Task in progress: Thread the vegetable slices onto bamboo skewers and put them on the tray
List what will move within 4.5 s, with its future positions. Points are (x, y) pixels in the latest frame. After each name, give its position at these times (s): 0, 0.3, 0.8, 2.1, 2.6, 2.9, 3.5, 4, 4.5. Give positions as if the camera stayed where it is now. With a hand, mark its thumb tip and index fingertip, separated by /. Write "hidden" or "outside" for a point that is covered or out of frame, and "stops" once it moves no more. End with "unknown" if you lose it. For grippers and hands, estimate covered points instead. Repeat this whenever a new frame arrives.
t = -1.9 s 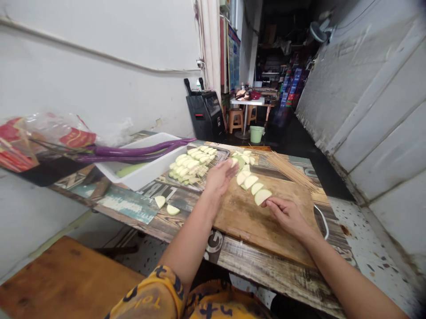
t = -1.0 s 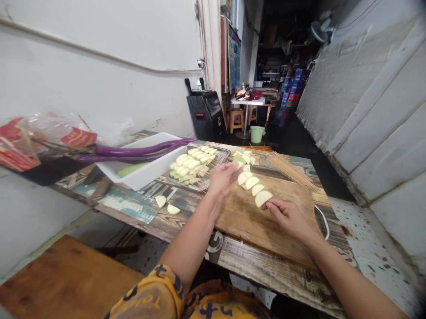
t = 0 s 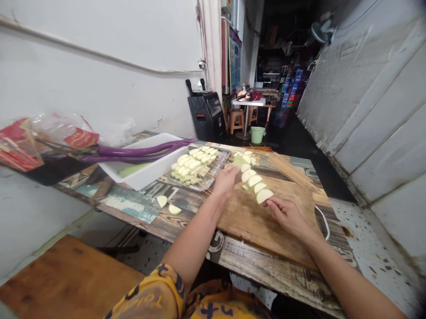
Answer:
bamboo skewer loaded with zucchini slices: (257, 184) (255, 183) (254, 184) (196, 162) hidden hidden hidden hidden hidden
thin bamboo skewer: hidden hidden hidden hidden hidden hidden (267, 177) (273, 177) (265, 187)
pale half-moon zucchini slice: hidden hidden hidden hidden (251, 178) (251, 178) hidden hidden (251, 167)
left hand: (244, 166)/(243, 169) (244, 165)/(245, 167) (242, 164)/(247, 167) (264, 201)/(264, 194) (260, 201)/(257, 203) (259, 201)/(256, 203) (251, 179)/(252, 179) (258, 180)/(260, 175) (249, 163)/(252, 166)
right hand: (268, 203)/(263, 208) (268, 202)/(263, 206) (267, 202)/(263, 207) (204, 162)/(207, 168) (290, 173)/(293, 173) (286, 175)/(289, 175) (282, 180)/(275, 177) (284, 177)/(277, 175) (274, 196)/(268, 193)

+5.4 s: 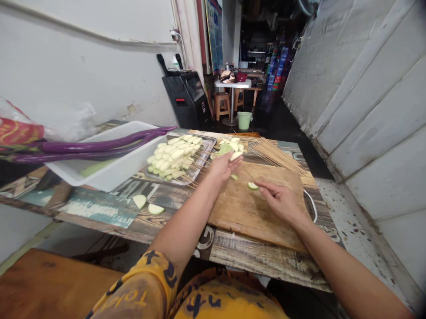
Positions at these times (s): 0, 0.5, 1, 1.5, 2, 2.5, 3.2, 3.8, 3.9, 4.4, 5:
thin bamboo skewer: (250, 176) (250, 176) (250, 176) (253, 178) (259, 183) (260, 185) (265, 189) (264, 196) (265, 197) (267, 197) (271, 195)
pale half-moon zucchini slice: (236, 156) (235, 156) (236, 156) (239, 157) (241, 156) (245, 154) (249, 157) (252, 158) (253, 158) (253, 158) (256, 159)
left hand: (233, 152)/(235, 152) (233, 152)/(235, 152) (234, 153)/(235, 152) (237, 153)/(238, 153) (238, 153)/(239, 153) (240, 151)/(246, 153) (246, 155)/(247, 155) (248, 156)/(250, 157) (249, 157)/(250, 157) (249, 157)/(251, 157) (252, 157)/(255, 158)
right hand: (262, 189)/(254, 184) (262, 188)/(254, 183) (261, 188)/(254, 183) (261, 188)/(253, 185) (261, 187)/(255, 188) (259, 189)/(253, 188) (261, 183)/(256, 187) (259, 186)/(255, 190) (259, 184)/(256, 189) (260, 185)/(256, 190) (264, 180)/(259, 183)

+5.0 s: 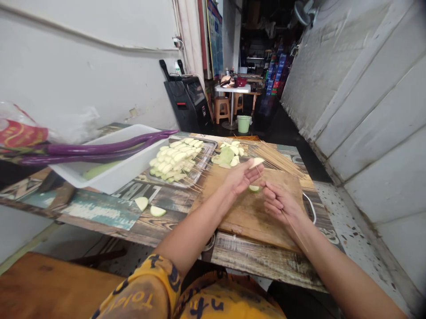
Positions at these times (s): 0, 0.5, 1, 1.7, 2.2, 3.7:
thin bamboo skewer: (272, 198) (277, 203) (274, 204) (277, 202) (261, 190) (259, 188)
pale half-moon zucchini slice: (257, 162) (265, 168) (264, 171) (269, 172) (257, 180) (256, 181)
left hand: (252, 160)/(256, 161) (260, 165)/(264, 167) (259, 167)/(262, 168) (227, 165)/(231, 167) (235, 151)/(236, 152) (237, 152)/(238, 152)
right hand: (264, 183)/(260, 186) (266, 179)/(265, 186) (265, 182)/(260, 187) (270, 180)/(264, 182) (260, 187)/(255, 192) (258, 189)/(254, 193)

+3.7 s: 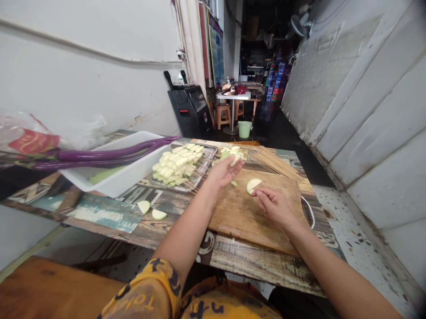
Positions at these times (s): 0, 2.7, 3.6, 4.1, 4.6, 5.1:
thin bamboo skewer: (257, 191) (269, 187) (262, 189) (256, 191) stops
pale half-moon zucchini slice: (254, 184) (266, 177) (259, 181) (254, 185) stops
pale half-moon zucchini slice: (235, 160) (262, 170) (254, 175) (248, 179) stops
left hand: (235, 156)/(237, 157) (241, 163)/(240, 157) unknown
right hand: (256, 192)/(252, 196) (266, 185)/(260, 189) (261, 189)/(256, 194) (256, 193)/(252, 197) stops

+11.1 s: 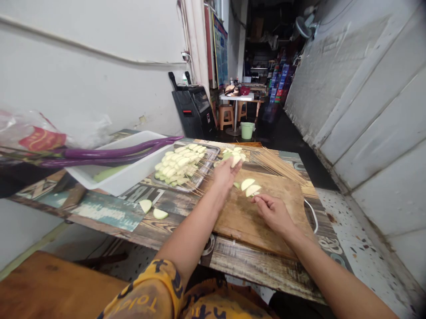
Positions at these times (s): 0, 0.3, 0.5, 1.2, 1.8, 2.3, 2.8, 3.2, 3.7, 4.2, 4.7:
pale half-moon zucchini slice: (236, 161) (236, 161) (235, 161) (241, 161) (240, 162) (240, 161) (242, 163) (243, 164) (246, 165) (248, 165) (251, 168)
left hand: (233, 158)/(234, 157) (232, 157)/(234, 157) (232, 157)/(233, 157) (238, 157)/(238, 158) (236, 158)/(237, 158) (236, 156)/(237, 158) (239, 159)/(239, 159) (241, 160)/(241, 159) (243, 161)/(243, 160) (246, 163)/(245, 162) (250, 165)/(250, 165)

